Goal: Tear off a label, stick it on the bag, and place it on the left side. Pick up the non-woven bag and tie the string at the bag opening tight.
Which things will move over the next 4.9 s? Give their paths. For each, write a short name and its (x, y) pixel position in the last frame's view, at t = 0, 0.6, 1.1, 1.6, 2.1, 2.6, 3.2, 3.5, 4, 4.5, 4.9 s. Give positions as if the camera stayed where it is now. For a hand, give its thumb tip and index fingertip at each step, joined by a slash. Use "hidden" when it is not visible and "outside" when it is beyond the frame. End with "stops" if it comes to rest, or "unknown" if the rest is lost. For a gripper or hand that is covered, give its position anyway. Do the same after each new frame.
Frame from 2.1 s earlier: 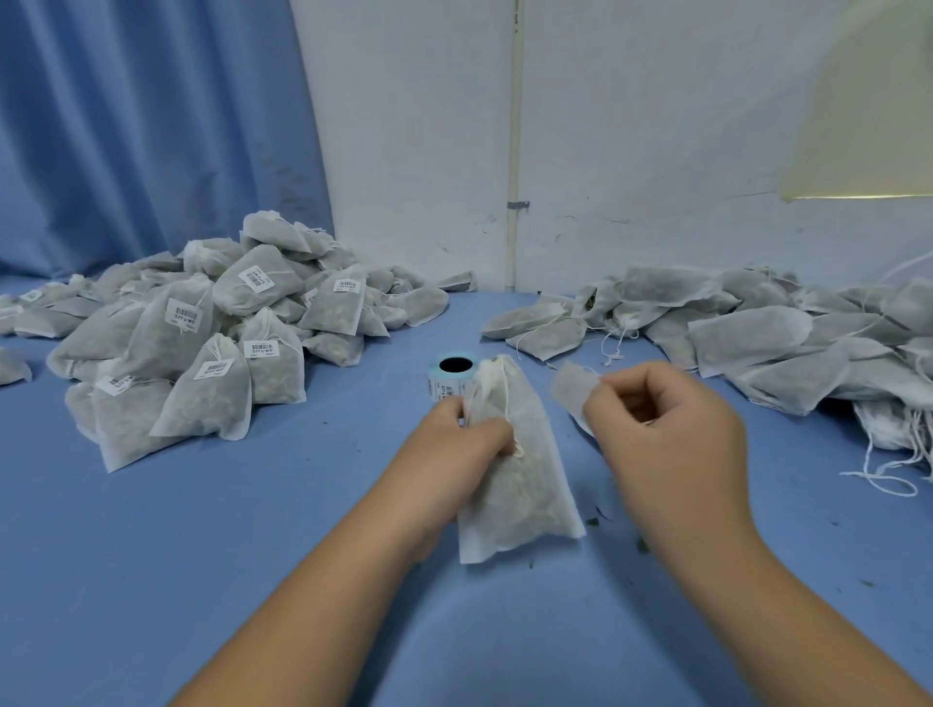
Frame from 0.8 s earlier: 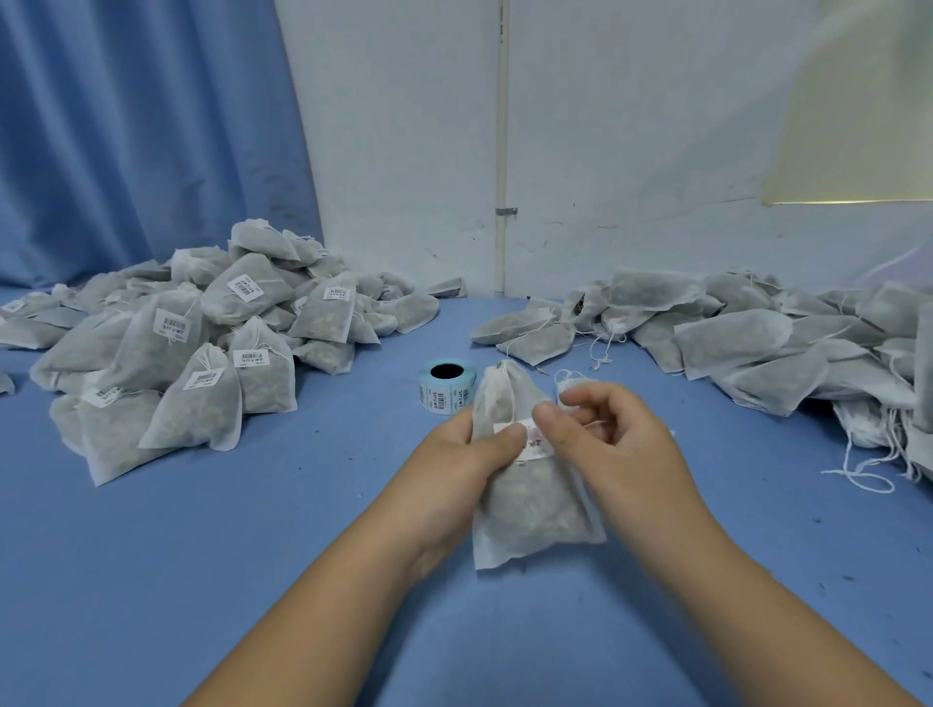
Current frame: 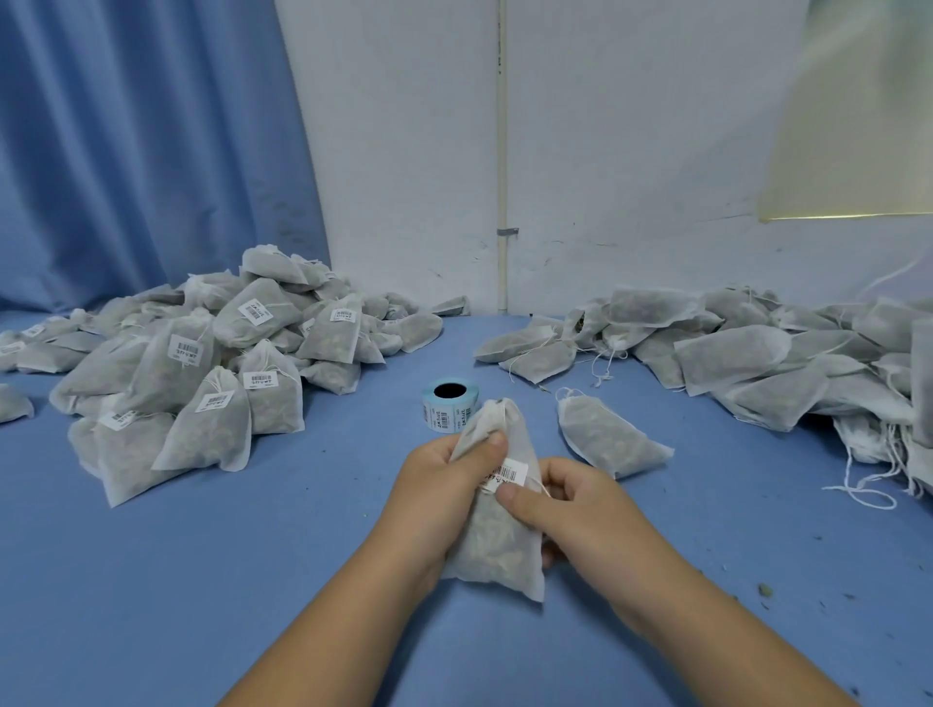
white non-woven drawstring bag: (499, 510) (497, 468) (416, 344) hidden hidden hidden hidden hidden hidden hidden hidden
white barcode label: (506, 475) (488, 430) (414, 320) hidden hidden hidden hidden hidden hidden hidden hidden
white non-woven drawstring bag: hidden hidden hidden hidden outside outside outside (928, 378) (789, 378) (570, 442) (567, 446)
small white non-woven bag: (609, 436) (609, 436) (609, 436) (609, 436) (609, 436) (609, 436) (609, 436) (609, 436) (609, 436) (616, 435) (604, 373)
left hand: (505, 436)/(513, 462) (485, 428)/(499, 437) (358, 383)/(378, 381) (395, 378)/(414, 375) (520, 454)/(543, 459) (720, 441)/(744, 449) (732, 468)/(765, 471) (737, 468)/(769, 473) (859, 420)/(776, 359) (536, 366)/(549, 383) (532, 367)/(544, 385)
right hand: (493, 489)/(500, 501) (498, 414)/(490, 441) (414, 339)/(421, 344) (438, 344)/(437, 351) (626, 453)/(609, 456) (813, 480)/(794, 476) (917, 400)/outside (902, 420)/outside (793, 437)/(826, 439) (635, 462)/(655, 437) (611, 403)/(631, 386)

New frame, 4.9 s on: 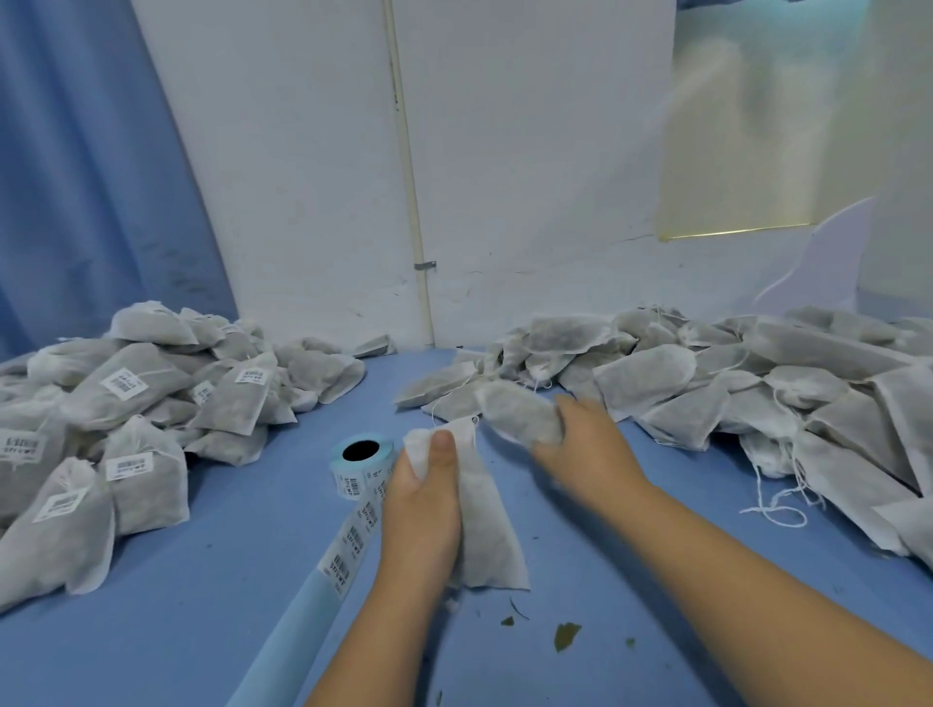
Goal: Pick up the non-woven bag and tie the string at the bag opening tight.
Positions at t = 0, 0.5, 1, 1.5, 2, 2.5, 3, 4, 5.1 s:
white non-woven drawstring bag: (478, 510) (504, 524) (527, 499) (542, 516) (541, 519) (581, 533) (520, 608) (568, 593) hidden
small white non-woven bag: (520, 414) (557, 427) stops
left hand: (435, 424)/(451, 442) (491, 431)/(504, 464) (571, 508)/(523, 490) (556, 535)/(537, 492) (528, 536)/(534, 460) (607, 536)/(578, 458) (683, 528)/(686, 561) (605, 502)/(629, 529) (625, 528)/(659, 568)
right hand: (530, 445)/(550, 424) (511, 481)/(495, 461) (592, 539)/(573, 553) (611, 541)/(617, 564) (599, 502)/(686, 519) (718, 429)/(787, 487) (737, 427)/(777, 480) (641, 458)/(651, 498) (645, 501)/(640, 509)

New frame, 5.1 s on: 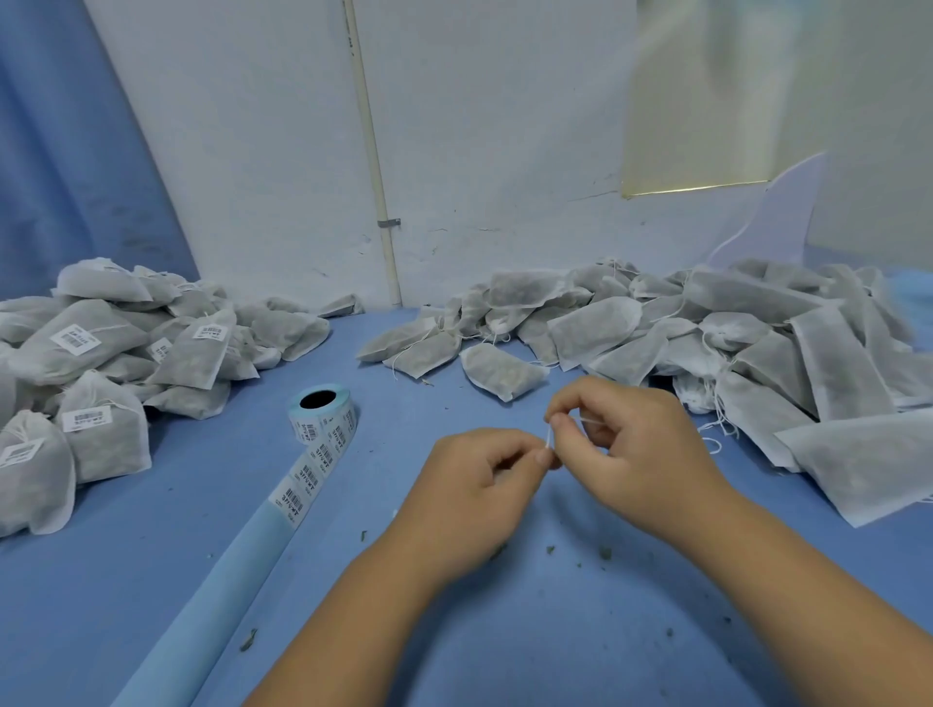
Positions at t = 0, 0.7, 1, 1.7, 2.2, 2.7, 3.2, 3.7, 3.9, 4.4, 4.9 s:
white non-woven drawstring bag: hidden (465, 510) (465, 519) (468, 534) (461, 539) (469, 541) (474, 524) (481, 530) (479, 530) (472, 531) (466, 533)
left hand: (543, 450)/(566, 479) (499, 426)/(512, 445) (499, 433)/(509, 461) (516, 466)/(517, 493) (527, 476)/(532, 497) (550, 476)/(531, 495) (526, 434)/(519, 466) (518, 433)/(519, 467) (518, 438)/(512, 467) (518, 448)/(522, 470) (507, 430)/(506, 477)
right hand: (557, 423)/(554, 431) (548, 416)/(540, 417) (519, 441)/(517, 448) (526, 475)/(528, 478) (538, 492)/(531, 496) (556, 492)/(546, 499) (512, 453)/(523, 439) (523, 452)/(509, 458) (518, 456)/(520, 474) (521, 468)/(523, 487) (519, 456)/(528, 462)

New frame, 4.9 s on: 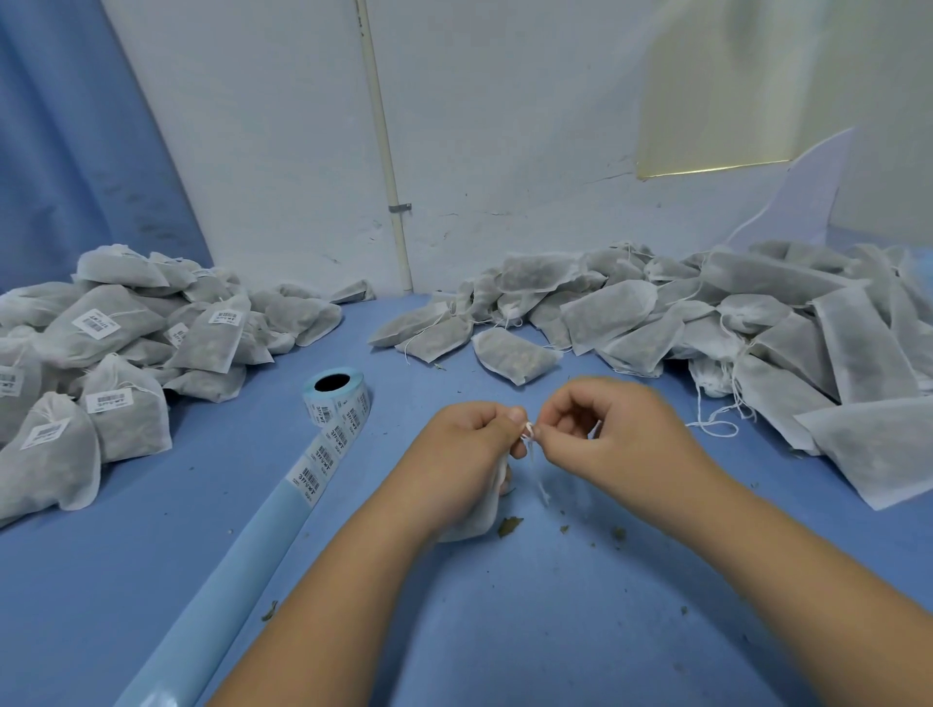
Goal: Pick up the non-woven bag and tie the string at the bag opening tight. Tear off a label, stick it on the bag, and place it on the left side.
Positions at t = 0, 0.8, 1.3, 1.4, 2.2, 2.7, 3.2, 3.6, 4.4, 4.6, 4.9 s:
white non-woven drawstring bag: (481, 510) (483, 509) (468, 509) (467, 510) (478, 437) (484, 448) (492, 426) (491, 416) (227, 441) (240, 438) (236, 438)
blue roll of barcode labels: (335, 398) (335, 398) (335, 398) (335, 398) (335, 398) (335, 398) (335, 398) (335, 398) (306, 399) stops
left hand: (522, 410)/(520, 456) (526, 401)/(527, 440) (526, 410)/(540, 439) (527, 410)/(541, 442) (520, 424)/(515, 445) (496, 428)/(479, 456) (472, 363)/(493, 411) (504, 415)/(515, 412) (222, 426)/(241, 421) (238, 427)/(263, 420) (233, 427)/(271, 415)
right hand: (534, 435)/(542, 441) (532, 422)/(536, 443) (566, 382)/(591, 395) (563, 381)/(585, 398) (575, 412)/(628, 410) (610, 343)/(637, 363) (514, 439)/(518, 443) (521, 440)/(499, 431) (330, 443)/(324, 442) (310, 482)/(305, 476) (294, 480)/(299, 482)

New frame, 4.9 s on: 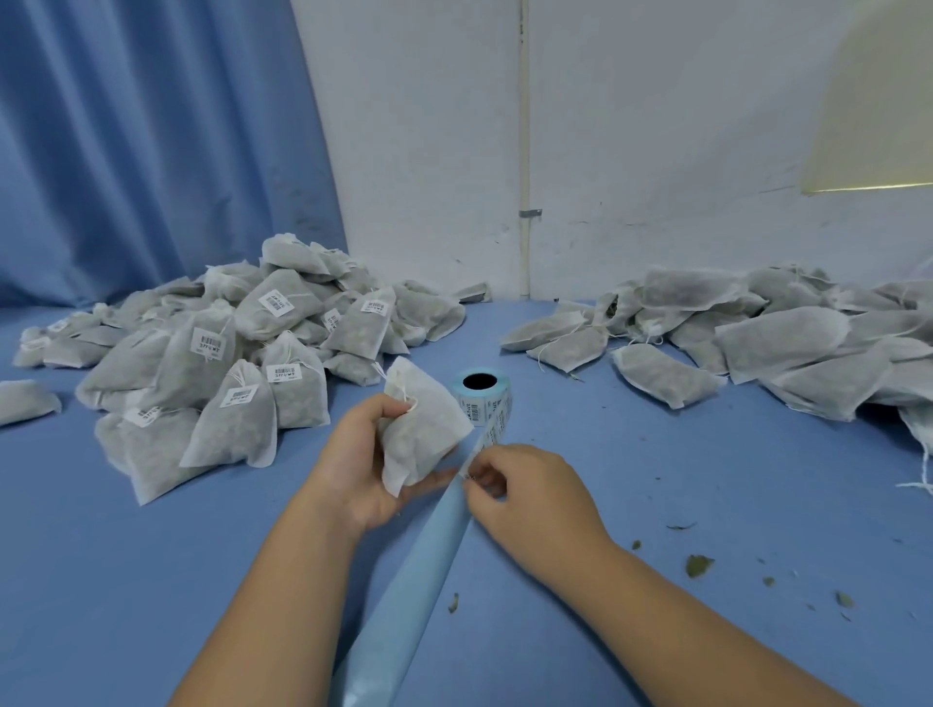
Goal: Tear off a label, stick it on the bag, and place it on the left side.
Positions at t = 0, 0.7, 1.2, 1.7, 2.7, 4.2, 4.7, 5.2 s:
white non-woven drawstring bag: (421, 426) (433, 420) (451, 426) (486, 421) (558, 474) (625, 510) (612, 498) (623, 503)
white barcode label: (468, 468) hidden hidden (570, 468) (589, 448) (619, 492) (613, 474) (623, 483)
left hand: (425, 416)/(449, 408) (437, 410)/(458, 408) (452, 412)/(475, 405) (477, 404)/(493, 387) (585, 473)/(573, 444) (618, 519)/(614, 473) (613, 487)/(619, 484) (641, 519)/(632, 492)
right hand: (466, 475)/(465, 478) (473, 475)/(462, 477) (488, 483)/(479, 498) (595, 474)/(588, 483) (601, 476)/(607, 480) (614, 460)/(617, 485) (632, 425)/(618, 484) (620, 444)/(630, 493)

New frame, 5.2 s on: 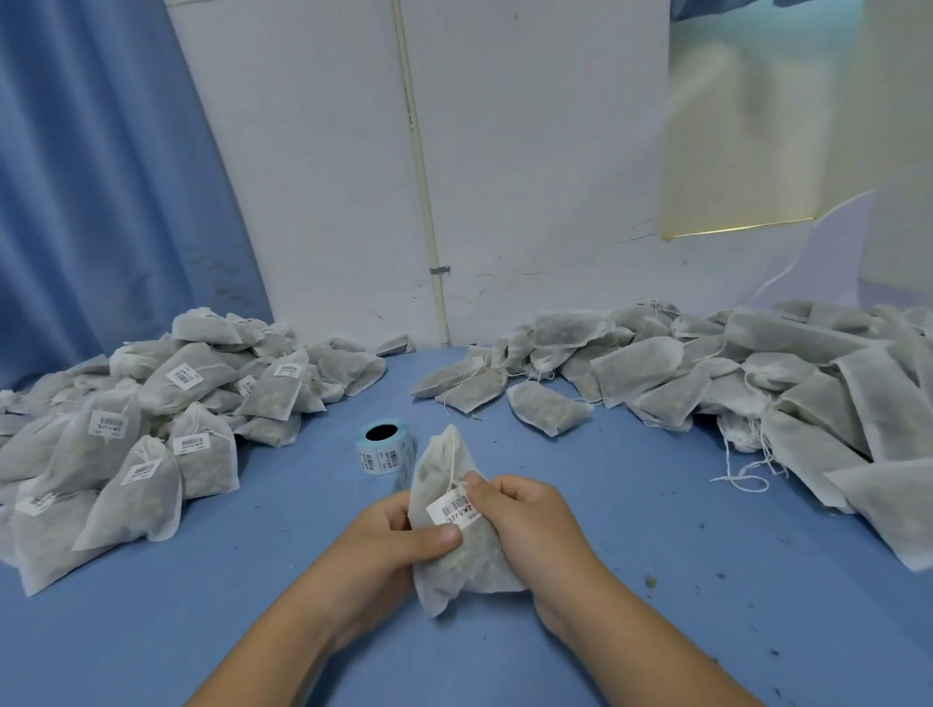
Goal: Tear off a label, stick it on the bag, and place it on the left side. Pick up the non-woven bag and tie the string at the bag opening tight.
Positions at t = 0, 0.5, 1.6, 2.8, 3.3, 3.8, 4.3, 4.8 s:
white non-woven drawstring bag: (458, 525) (412, 470) (276, 310) (329, 399) stops
white barcode label: (455, 507) (411, 457) (274, 310) (325, 380) stops
white non-woven drawstring bag: (671, 399) (671, 399) (671, 399) (671, 399) (659, 401) (654, 406) (609, 426) (619, 439)
left hand: (466, 536)/(478, 515) (402, 444)/(429, 458) (280, 420)/(287, 402) (580, 425)/(591, 425) (586, 446)/(605, 442) (590, 449)/(607, 438) (624, 425)/(613, 392) (629, 431)/(642, 414)
right hand: (462, 474)/(471, 515) (412, 505)/(414, 503) (323, 331)/(323, 334) (609, 434)/(600, 434) (682, 389)/(682, 394) (661, 410)/(663, 415) (620, 476)/(626, 481) (639, 427)/(637, 392)

